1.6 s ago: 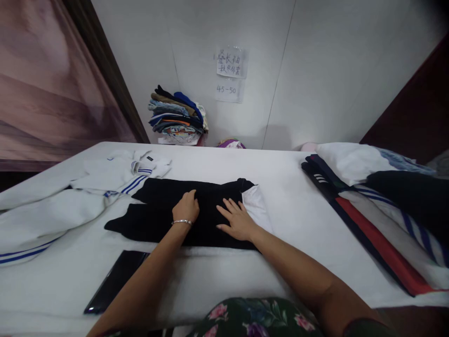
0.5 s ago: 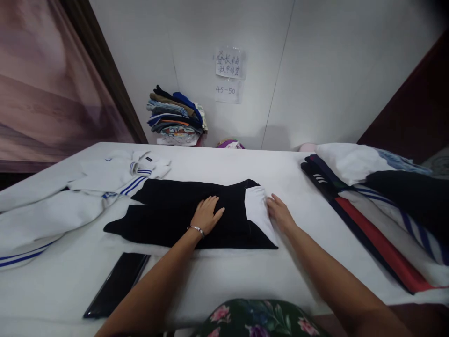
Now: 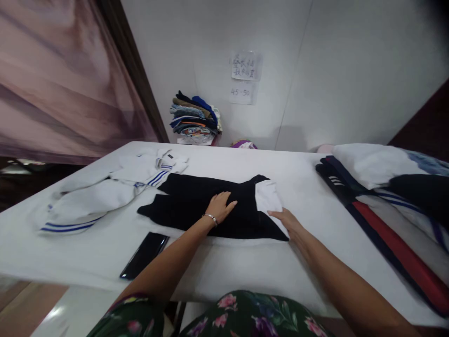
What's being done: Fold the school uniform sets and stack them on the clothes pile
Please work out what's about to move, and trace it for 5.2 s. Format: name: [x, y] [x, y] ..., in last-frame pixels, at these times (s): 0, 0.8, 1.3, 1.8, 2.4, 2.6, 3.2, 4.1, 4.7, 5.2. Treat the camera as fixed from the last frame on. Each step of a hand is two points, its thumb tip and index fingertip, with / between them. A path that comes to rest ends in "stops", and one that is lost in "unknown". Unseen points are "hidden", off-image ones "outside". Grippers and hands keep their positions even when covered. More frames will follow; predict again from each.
white shirt with black sleeves: [216, 207] [282, 224] [276, 224] [279, 222] [277, 220] [276, 219] [276, 222] [278, 223] [271, 222] [260, 221]
left hand: [231, 202]/[228, 194] [284, 232]/[280, 212] [216, 220]/[214, 212] [199, 206]/[201, 206] [201, 200]/[205, 199] [200, 199]/[204, 198] [200, 212]/[204, 211] [217, 218]/[210, 223] [202, 217]/[197, 214] [225, 214]/[218, 202]
right hand: [262, 212]/[261, 208] [314, 207]/[312, 191] [289, 215]/[286, 205] [231, 213]/[228, 205] [224, 213]/[225, 201] [230, 201]/[228, 201] [228, 205]/[225, 206] [225, 215]/[223, 207] [232, 227]/[229, 211] [279, 211]/[280, 200]

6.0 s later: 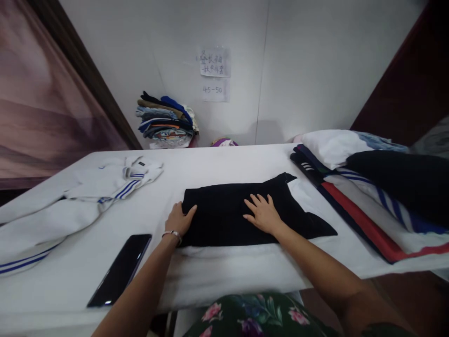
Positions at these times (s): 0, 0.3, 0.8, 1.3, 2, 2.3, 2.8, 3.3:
white shirt with black sleeves: [247, 215] [249, 216] [250, 214] [228, 213] [225, 217] [226, 218] [225, 217] [239, 219]
left hand: [195, 205]/[183, 202] [194, 202]/[187, 206] [192, 202]/[188, 197] [181, 194]/[176, 189] [181, 203]/[172, 198] [248, 205]/[242, 190] [256, 215]/[249, 200] [252, 220]/[248, 205]
right hand: [244, 215]/[244, 201] [244, 217]/[245, 202] [243, 217]/[241, 201] [228, 223]/[227, 206] [260, 202]/[263, 192] [260, 202]/[262, 192] [270, 193]/[274, 184] [249, 210]/[250, 198]

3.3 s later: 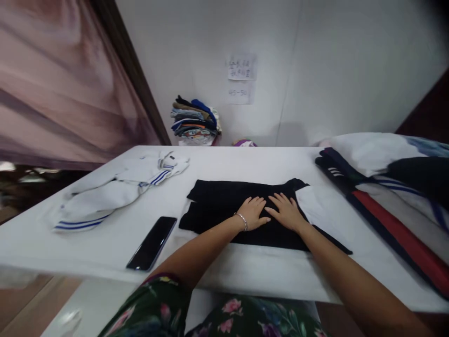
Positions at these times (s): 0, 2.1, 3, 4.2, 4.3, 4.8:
white shirt with black sleeves: [256, 215] hidden [293, 220] [283, 219] stops
right hand: [267, 207]/[268, 196] [370, 234]/[356, 225] [320, 212]/[319, 199] [302, 185]/[304, 181] stops

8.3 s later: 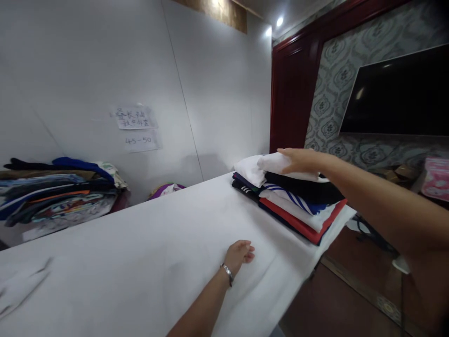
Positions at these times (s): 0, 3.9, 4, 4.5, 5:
white shirt with black sleeves: [291, 166] [261, 173] stops
white jacket with blue denim panel: [20, 286] [178, 285] [199, 282] [198, 286] [197, 279]
left hand: [253, 244]/[251, 245] [239, 255]/[239, 265] [255, 270]/[247, 287] [154, 278]/[148, 276] [150, 285]/[138, 285]
right hand: [283, 168]/[282, 148] [219, 226]/[215, 230] [220, 227]/[218, 229] [205, 236]/[206, 230] [223, 211]/[223, 204]

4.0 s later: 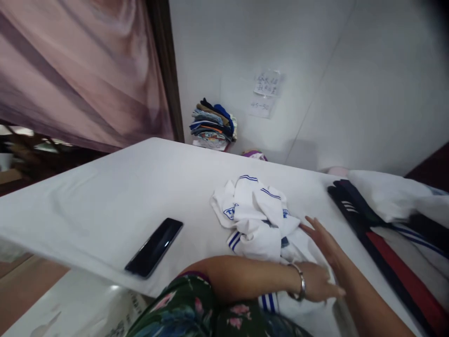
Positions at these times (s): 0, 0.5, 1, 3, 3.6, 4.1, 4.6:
white jacket with blue denim panel: [270, 239] [274, 242] [277, 238] [255, 239] [289, 194] [288, 200] [287, 206]
left hand: [346, 290]/[325, 290] [249, 210]/[244, 205] [242, 211]/[234, 204] [220, 196]/[217, 194] [235, 87]/[225, 84] unknown
right hand: [311, 218]/[302, 216] [294, 214]/[292, 209] [335, 209]/[334, 203] [289, 197]/[286, 196] [419, 125]/[407, 123] unknown

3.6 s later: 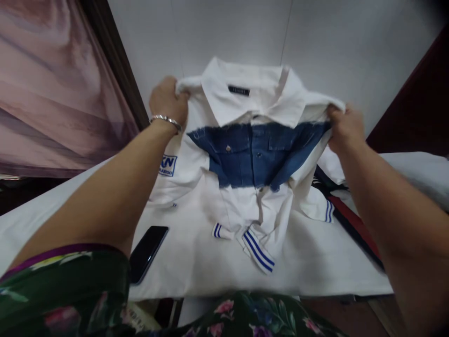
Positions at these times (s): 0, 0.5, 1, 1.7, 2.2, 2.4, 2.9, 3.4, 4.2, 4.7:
white jacket with blue denim panel: [254, 178] [254, 184] [254, 189] [244, 210] [243, 212] [244, 211] [242, 211] [244, 208] [247, 205] [250, 201]

